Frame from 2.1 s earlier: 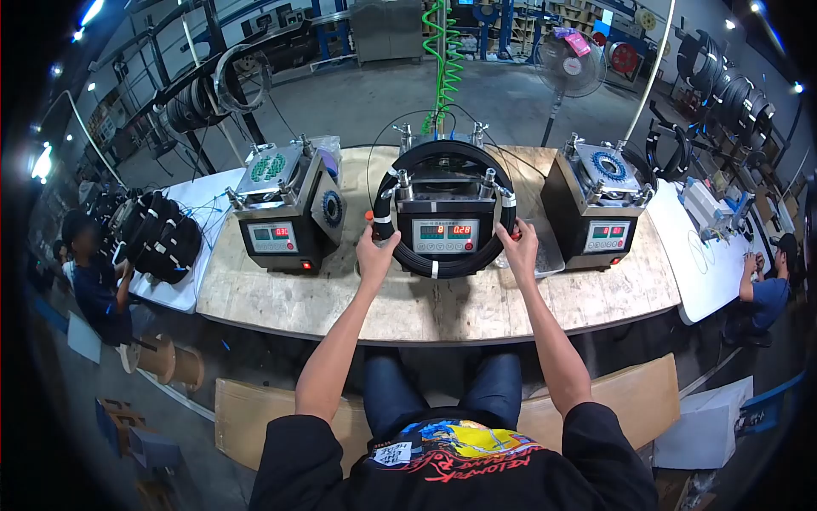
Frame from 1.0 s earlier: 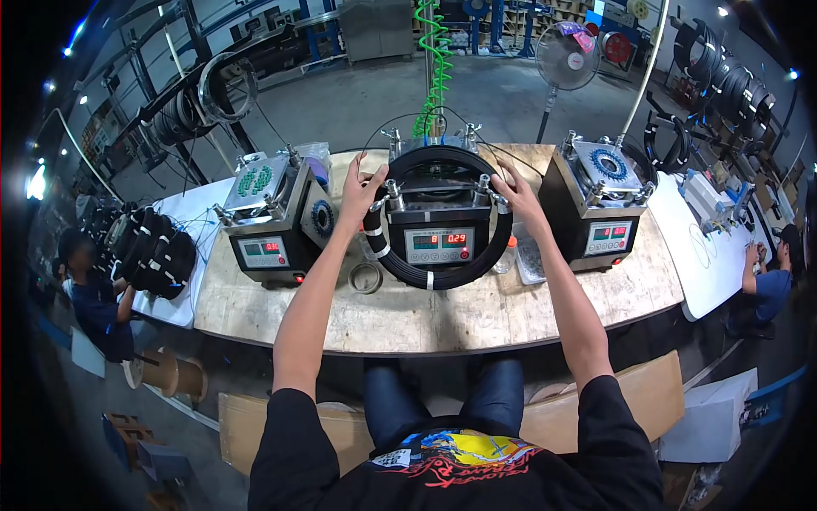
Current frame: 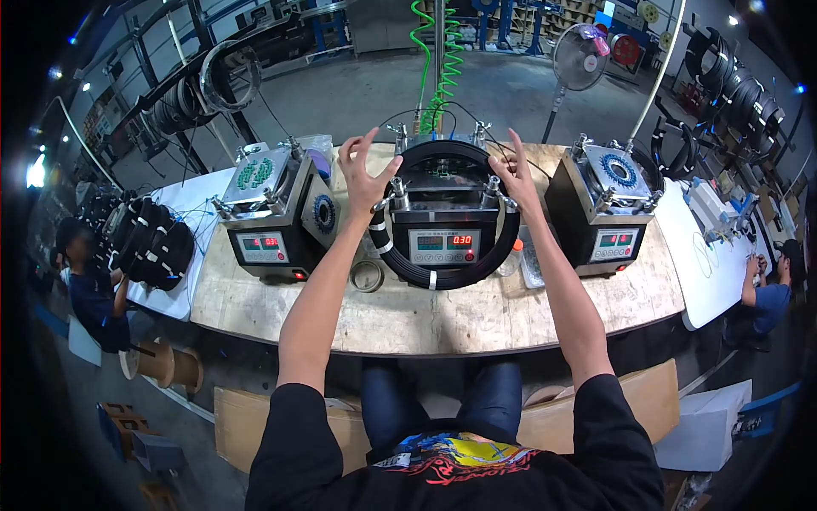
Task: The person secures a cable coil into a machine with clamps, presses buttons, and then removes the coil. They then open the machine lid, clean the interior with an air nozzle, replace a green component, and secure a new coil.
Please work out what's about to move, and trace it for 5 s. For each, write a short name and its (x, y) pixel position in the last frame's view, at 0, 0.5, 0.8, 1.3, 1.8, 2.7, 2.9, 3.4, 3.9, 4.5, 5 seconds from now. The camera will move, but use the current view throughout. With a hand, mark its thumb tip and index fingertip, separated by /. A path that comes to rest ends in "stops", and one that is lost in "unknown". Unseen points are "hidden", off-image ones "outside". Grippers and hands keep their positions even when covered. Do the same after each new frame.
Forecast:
left hand: (402, 160)/(375, 131) (405, 164)/(408, 153) (418, 159)/(408, 150) (410, 159)/(408, 153) (389, 183)/(391, 162) (381, 196)/(390, 176) (382, 196)/(390, 178) (383, 196)/(390, 176) (374, 157)/(375, 150) (397, 119)/(398, 132) (393, 114)/(404, 126)
right hand: (491, 159)/(506, 135) (483, 161)/(481, 147) (473, 160)/(481, 146) (479, 156)/(484, 144) (526, 171)/(525, 159) (487, 122)/(482, 126) (485, 117)/(486, 114) (462, 124)/(457, 127) (491, 149)/(500, 132) stops

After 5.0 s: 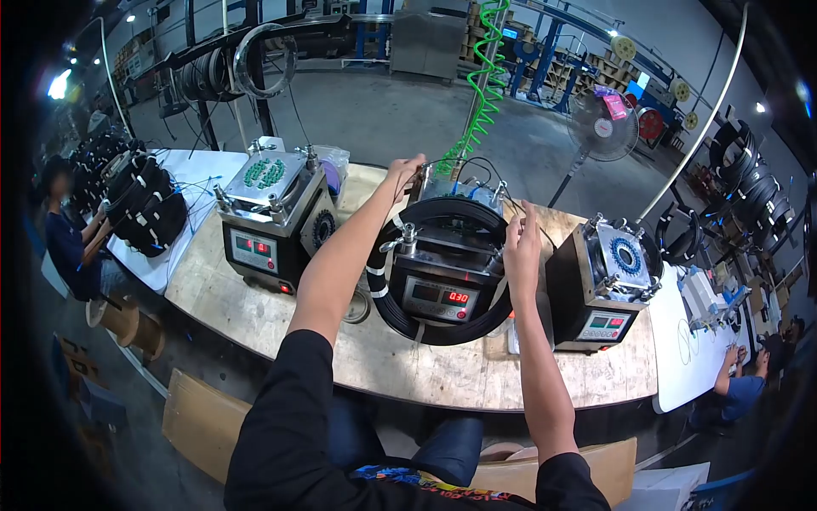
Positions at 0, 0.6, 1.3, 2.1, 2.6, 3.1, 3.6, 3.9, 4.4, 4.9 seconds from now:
left hand: (419, 151)/(427, 165) (395, 150)/(405, 159) (405, 239)/(397, 225) (415, 246)/(400, 209) (406, 244)/(402, 213) (405, 244)/(401, 213) (403, 243)/(400, 215) (402, 243)/(400, 215) (403, 224)/(403, 210) (451, 192)/(451, 182)
right hand: (516, 219)/(525, 204) (524, 223)/(528, 211) (522, 243)/(532, 227) (524, 265)/(540, 256) (503, 276)/(539, 251) (486, 267)/(507, 241) (477, 195)/(476, 186) (467, 200)/(470, 190) (482, 177)/(488, 171) (494, 184)/(499, 167)

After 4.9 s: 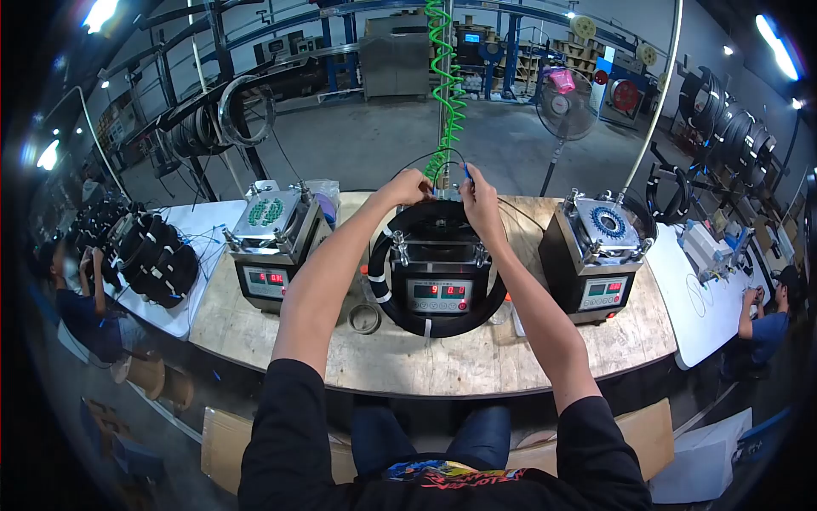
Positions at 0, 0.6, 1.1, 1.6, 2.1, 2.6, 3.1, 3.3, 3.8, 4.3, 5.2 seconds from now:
black cable coil: (438, 267) (438, 267) (438, 267) (440, 270) (439, 266) (435, 353) (431, 390) stops
metal fixture plate with green center: (439, 209) (439, 209) (439, 209) (439, 209) (439, 209) (439, 209) (439, 209) (439, 209) (439, 209) (441, 207) (408, 175)
left hand: (432, 198)/(430, 190) (433, 191)/(431, 186) (379, 198)/(392, 183) (383, 231)/(392, 211) (386, 246)/(393, 205) (380, 328)/(378, 295) (387, 368)/(381, 349) (389, 364)/(382, 345) (384, 260)/(382, 253) (423, 220)/(417, 205) (395, 203)/(383, 209)
right hand: (464, 182)/(465, 166) (463, 183)/(468, 165) (497, 179)/(489, 166) (501, 237)/(500, 217) (498, 248)/(499, 214) (490, 320)/(492, 292) (469, 360)/(468, 339) (470, 356)/(471, 335) (499, 262)/(502, 250) (471, 203)/(473, 213) (467, 190)/(469, 183)

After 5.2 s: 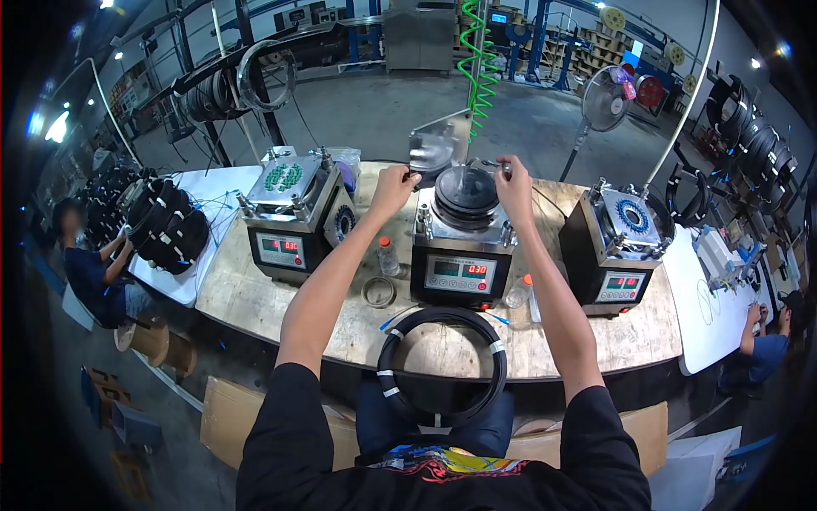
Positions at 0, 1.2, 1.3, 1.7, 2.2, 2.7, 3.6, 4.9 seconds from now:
air nozzle on green hose: (470, 147) (475, 156) (477, 152) (500, 114) (497, 159) (494, 166) (521, 158) (496, 153)
left hand: (421, 175)/(408, 181) (420, 174)/(418, 141) (420, 175)/(417, 142) (420, 175)/(418, 144) (423, 175)/(417, 151) (420, 175)/(414, 154) (417, 174)/(405, 152) (419, 180)/(417, 161)
right hand: (498, 168)/(500, 161) (466, 137)/(476, 137) (467, 134)/(479, 135) (519, 83)/(510, 89) (514, 108)/(498, 121) (484, 157)/(485, 151) (511, 152)/(510, 139) (493, 139)/(495, 133)

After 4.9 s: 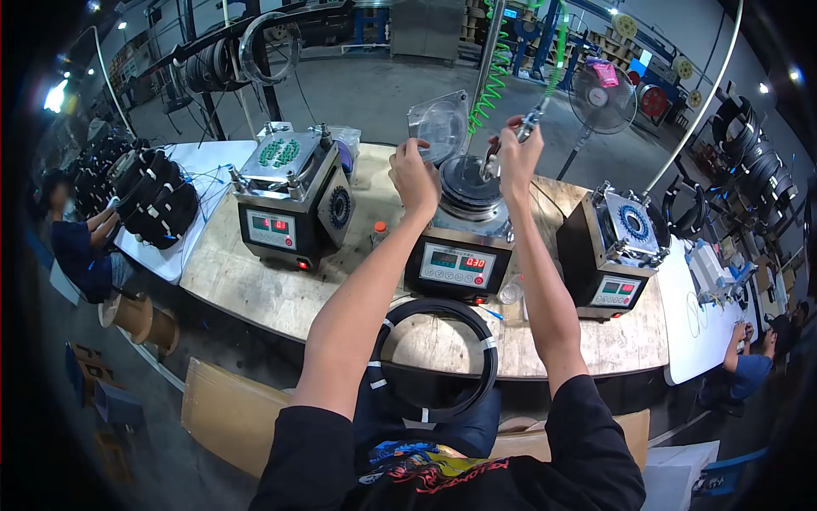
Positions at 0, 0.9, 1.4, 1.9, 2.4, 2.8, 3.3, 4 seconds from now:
air nozzle on green hose: (508, 144) (555, 171) (559, 180) (545, 172) (517, 161) (533, 157) (543, 160) (564, 185)
dark round polishing disc: (470, 180) (482, 181) (481, 181) (481, 182) (441, 130) (441, 135) (477, 181) (480, 183)
left hand: (423, 165)/(423, 146) (474, 202)/(483, 181) (467, 200)/(493, 178) (477, 175)/(488, 165) (446, 143)/(452, 119) (451, 144)/(452, 125) (467, 164)/(479, 151) (476, 201)/(482, 179)
right hand: (506, 130)/(509, 125) (551, 154)/(548, 146) (554, 162)/(550, 153) (538, 161)/(537, 154) (506, 160)/(509, 154) (520, 155)/(524, 149) (532, 155)/(535, 147) (559, 173)/(557, 167)

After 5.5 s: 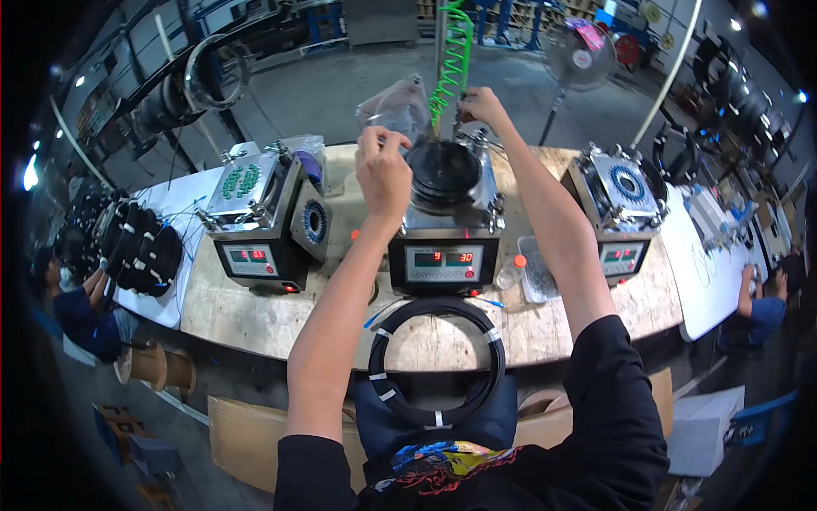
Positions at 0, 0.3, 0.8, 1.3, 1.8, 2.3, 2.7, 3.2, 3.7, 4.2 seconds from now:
clear bottle with orange cap: (511, 273) (511, 273) (513, 272) (516, 158) (439, 163) (441, 130) (431, 164) (522, 194) (515, 266) (515, 276)
left hand: (394, 152)/(404, 146) (385, 154)/(399, 140) (380, 164)/(384, 137) (380, 163)/(382, 140) (382, 162)/(378, 140) (381, 163)/(376, 140) (379, 164)/(377, 141) (379, 159)/(356, 135) (388, 156)/(360, 139) (389, 150)/(377, 154)
right hand: (457, 102)/(457, 100) (526, 157)/(518, 146) (507, 282)/(520, 255) (511, 176)/(519, 147) (449, 158)/(447, 158) (445, 127)/(444, 125) (442, 155)/(438, 157) (512, 197)/(525, 178) (506, 276)/(520, 248) (538, 197)/(539, 180)

